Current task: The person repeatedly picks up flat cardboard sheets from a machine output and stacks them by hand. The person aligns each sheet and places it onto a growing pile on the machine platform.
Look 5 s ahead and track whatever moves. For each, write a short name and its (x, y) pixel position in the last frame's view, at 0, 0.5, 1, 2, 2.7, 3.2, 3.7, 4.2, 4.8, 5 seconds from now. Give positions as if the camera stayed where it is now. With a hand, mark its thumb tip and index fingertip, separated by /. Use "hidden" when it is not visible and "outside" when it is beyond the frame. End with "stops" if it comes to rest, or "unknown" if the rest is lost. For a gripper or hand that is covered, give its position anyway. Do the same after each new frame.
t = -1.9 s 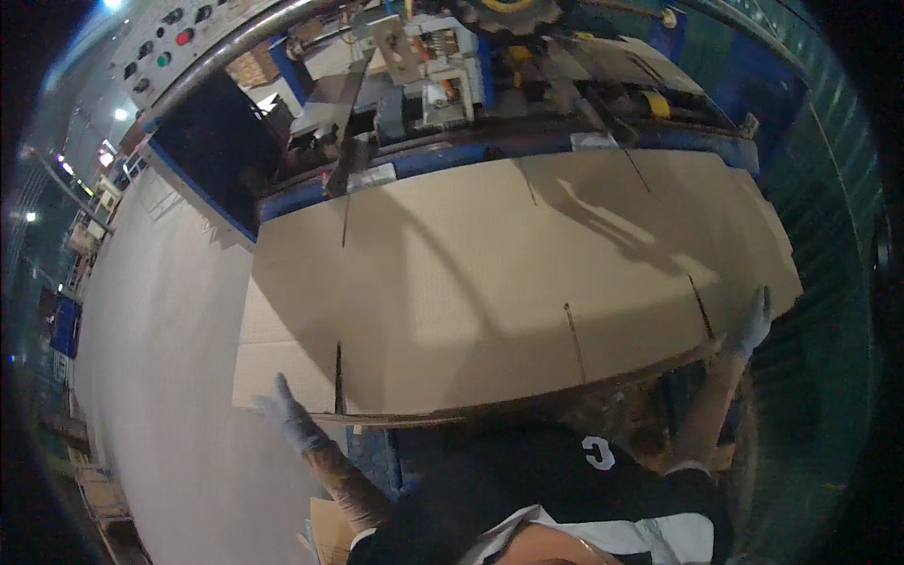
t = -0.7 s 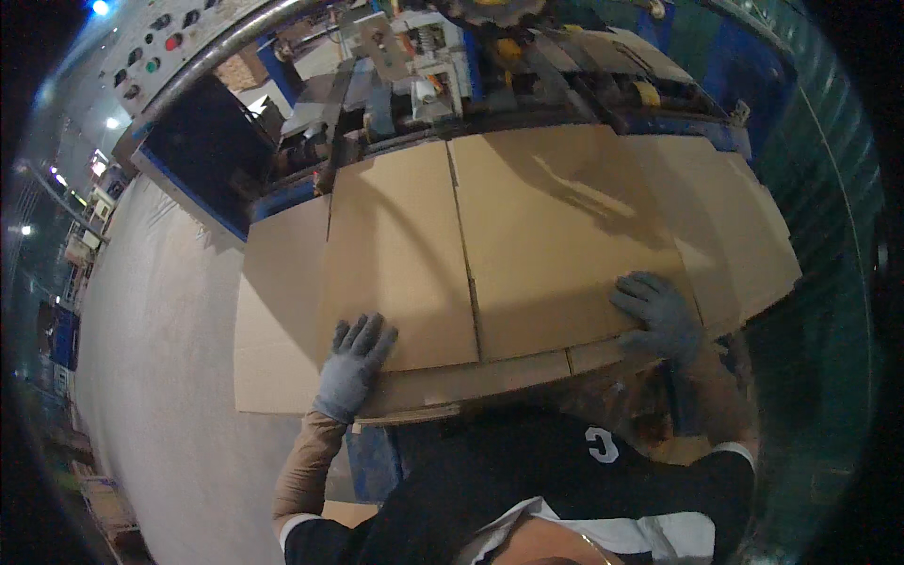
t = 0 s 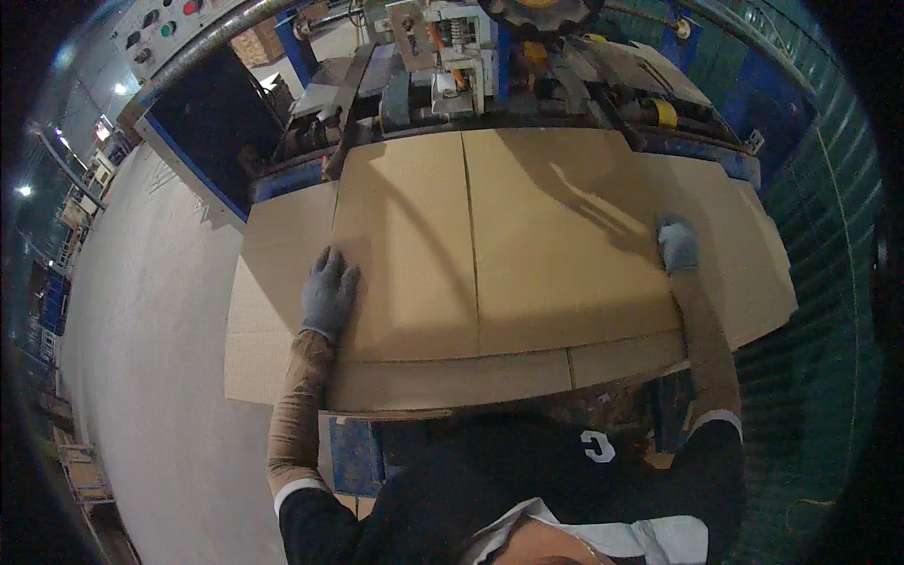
slotted brown cardboard sheet: (508, 243) (508, 235) (496, 177) hidden hidden hidden hidden hidden hidden hidden
slotted brown cardboard sheet: (516, 376) (516, 376) (516, 376) (509, 287) (512, 299) (517, 274) (493, 183) (493, 130) hidden hidden
left hand: (355, 271)/(334, 248) (408, 350)/(382, 292) (393, 243)/(384, 206) (201, 373)/(196, 365) (246, 362)/(240, 339) (385, 378)/(405, 346) (395, 251)/(398, 212) (314, 297)/(271, 290) (222, 398)/(202, 386) (187, 381)/(179, 365)
right hand: (653, 225)/(658, 213) (635, 345)/(650, 287) (613, 259)/(622, 215) (765, 274)/(768, 264) (792, 308)/(803, 290) (610, 387)/(607, 362) (592, 261)/(603, 215) (666, 266)/(667, 249) (747, 302)/(753, 295) (755, 298)/(766, 293)

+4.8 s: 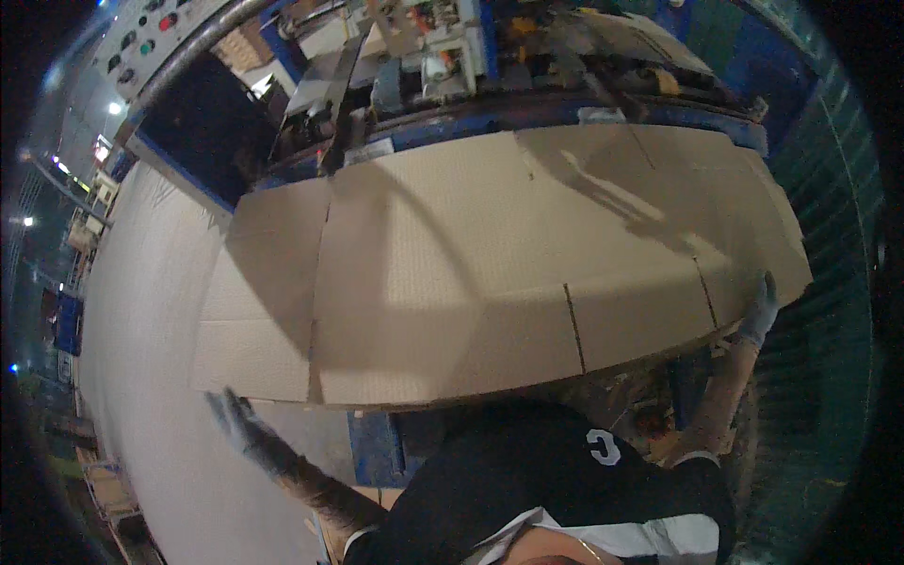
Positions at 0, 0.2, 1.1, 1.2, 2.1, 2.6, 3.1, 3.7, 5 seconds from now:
slotted brown cardboard sheet: (501, 261) (506, 259) (526, 277) (523, 276) (510, 113) hidden hidden hidden hidden
slotted brown cardboard sheet: hidden hidden (281, 310) (281, 310) (281, 310) (528, 262) (515, 265) (509, 259) hidden
slotted brown cardboard sheet: hidden hidden hidden hidden hidden hidden hidden (281, 300) (513, 254)
left hand: (228, 399)/(210, 389) (193, 385)/(185, 370) (381, 395)/(386, 356) (416, 388)/(437, 359) (355, 220)/(324, 197) (224, 381)/(232, 374) (217, 362)/(226, 344) (404, 374)/(421, 341) (251, 361)/(249, 380)
right hand: (760, 275)/(765, 268) (767, 271)/(778, 265) (631, 385)/(626, 363) (618, 386)/(612, 362) (641, 195)/(656, 183) (788, 279)/(784, 269) (824, 238)/(821, 217) (614, 367)/(607, 336) (749, 269)/(760, 263)

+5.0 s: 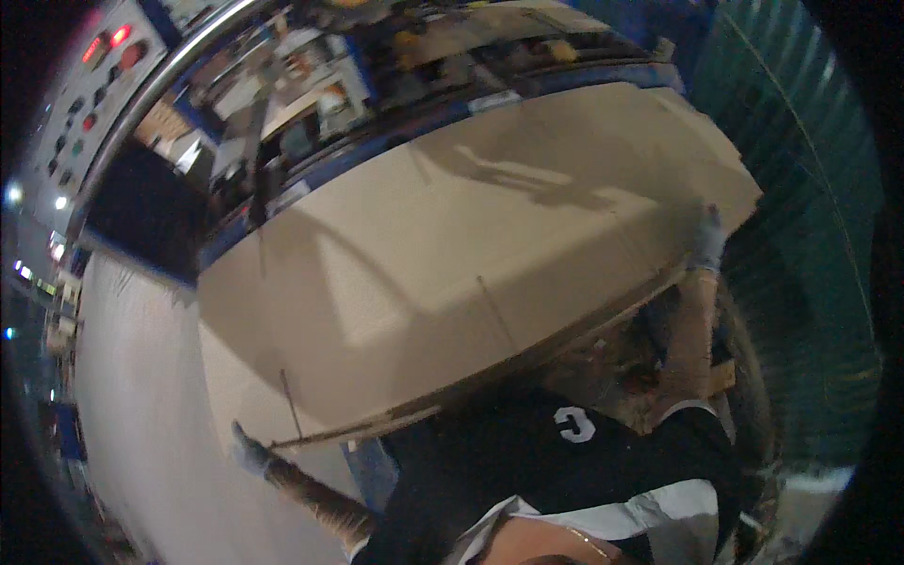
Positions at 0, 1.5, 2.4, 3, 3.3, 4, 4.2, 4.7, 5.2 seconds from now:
slotted brown cardboard sheet: (438, 261) (432, 260) (433, 255) (426, 256) (424, 241) (400, 143) (387, 106) hidden hidden
slotted brown cardboard sheet: hidden (219, 366) (219, 366) (219, 366) (219, 366) (219, 366) (219, 366) (431, 266) (428, 283)
left hand: (233, 420)/(238, 439) (366, 392)/(371, 358) (279, 302)/(282, 306) (295, 314)/(271, 296) (367, 375)/(340, 333) (304, 229)/(280, 209) (248, 314)/(215, 319) (219, 446)/(220, 441) (274, 423)/(256, 411)
right hand: (691, 209)/(702, 200) (548, 328)/(540, 283) (381, 251)/(396, 256) (569, 332)/(567, 264) (593, 331)/(584, 256) (524, 167)/(533, 143) (625, 179)/(634, 166) (725, 210)/(716, 203) (670, 285)/(674, 267)

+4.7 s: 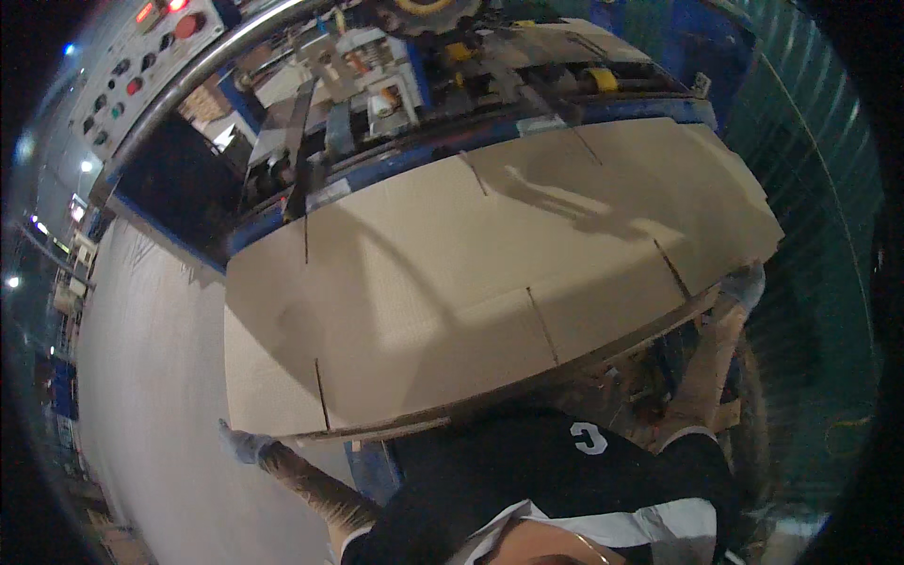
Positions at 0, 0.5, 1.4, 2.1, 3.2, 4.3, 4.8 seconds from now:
slotted brown cardboard sheet: (473, 275) (474, 291) (434, 183) hidden hidden hidden hidden
slotted brown cardboard sheet: hidden hidden (470, 287) (482, 269) (472, 278) (431, 163) (315, 106)
slotted brown cardboard sheet: hidden hidden hidden hidden (264, 339) (264, 339) (405, 302)
left hand: (222, 425)/(223, 421) (286, 411)/(269, 396) (355, 264)/(352, 230) (231, 407)/(238, 413) (372, 407)/(376, 372) (353, 241)/(330, 207) (258, 397)/(246, 423)
right hand: (746, 250)/(739, 242) (689, 318)/(695, 301) (552, 236)/(552, 189) (711, 245)/(723, 235) (618, 353)/(604, 335) (534, 209)/(535, 169) (651, 244)/(659, 219)

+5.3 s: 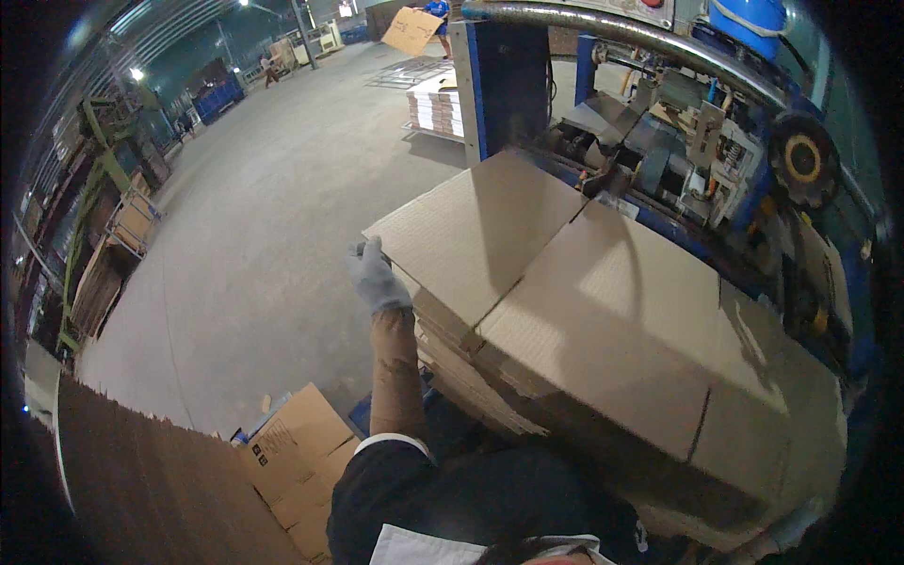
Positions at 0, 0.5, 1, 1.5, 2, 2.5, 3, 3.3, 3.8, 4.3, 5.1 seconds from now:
slotted brown cardboard sheet: (629, 332) (667, 354) (675, 352) (660, 334) (638, 316) (633, 327) stops
left hand: (374, 237)/(370, 230) (454, 302)/(457, 277) (528, 369)/(560, 356) (536, 350)/(572, 335) (549, 373)/(579, 344) (551, 379)/(578, 355) (548, 375)/(573, 346) (549, 370)/(572, 348) (544, 373)/(571, 344) (545, 381)/(567, 344) (389, 79)/(362, 51)
right hand: (816, 483)/(819, 480) (736, 539)/(742, 541) (659, 495)/(670, 472) (748, 396)/(758, 392) (717, 286)/(726, 276) (712, 285)/(718, 274) (718, 281)/(721, 270) (715, 279)/(720, 274) (710, 279)/(720, 268) (698, 285)/(710, 267) (703, 283)/(712, 269)

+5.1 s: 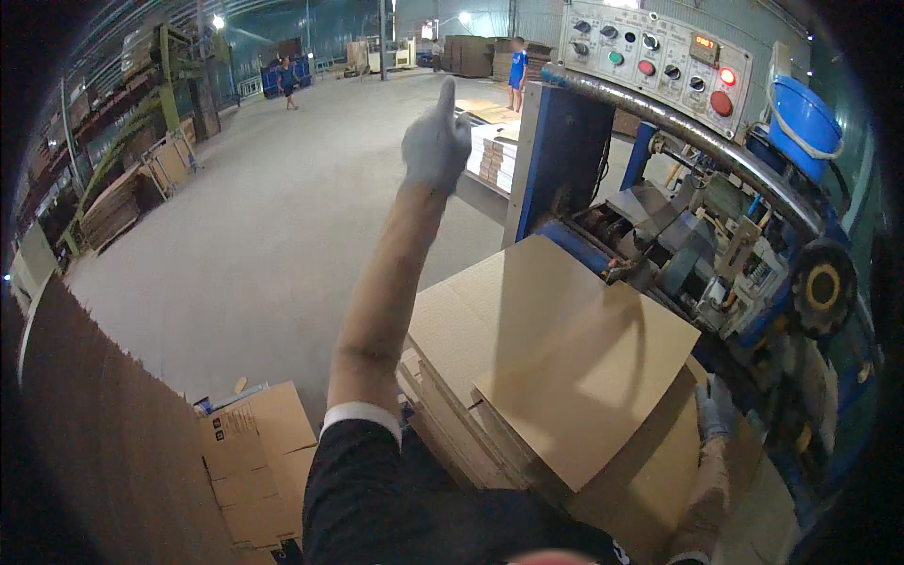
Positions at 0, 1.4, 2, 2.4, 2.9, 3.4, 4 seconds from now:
slotted brown cardboard sheet: (621, 417) (672, 430) (658, 404) (634, 405) (695, 361) (695, 252) hidden
slotted brown cardboard sheet: (473, 311) (473, 311) (473, 311) (473, 311) (473, 311) (603, 428) (643, 468)
left hand: (459, 125)/(441, 89) (530, 451)/(568, 423) (535, 390)/(567, 383) (535, 400)/(568, 385) (623, 340)/(637, 312) (436, 320)/(396, 314) (422, 303)/(425, 291)
right hand: (699, 390)/(711, 379) outside/(673, 560) (634, 564)/(676, 536) (637, 559)/(674, 534) (721, 475)/(735, 466) outside unknown

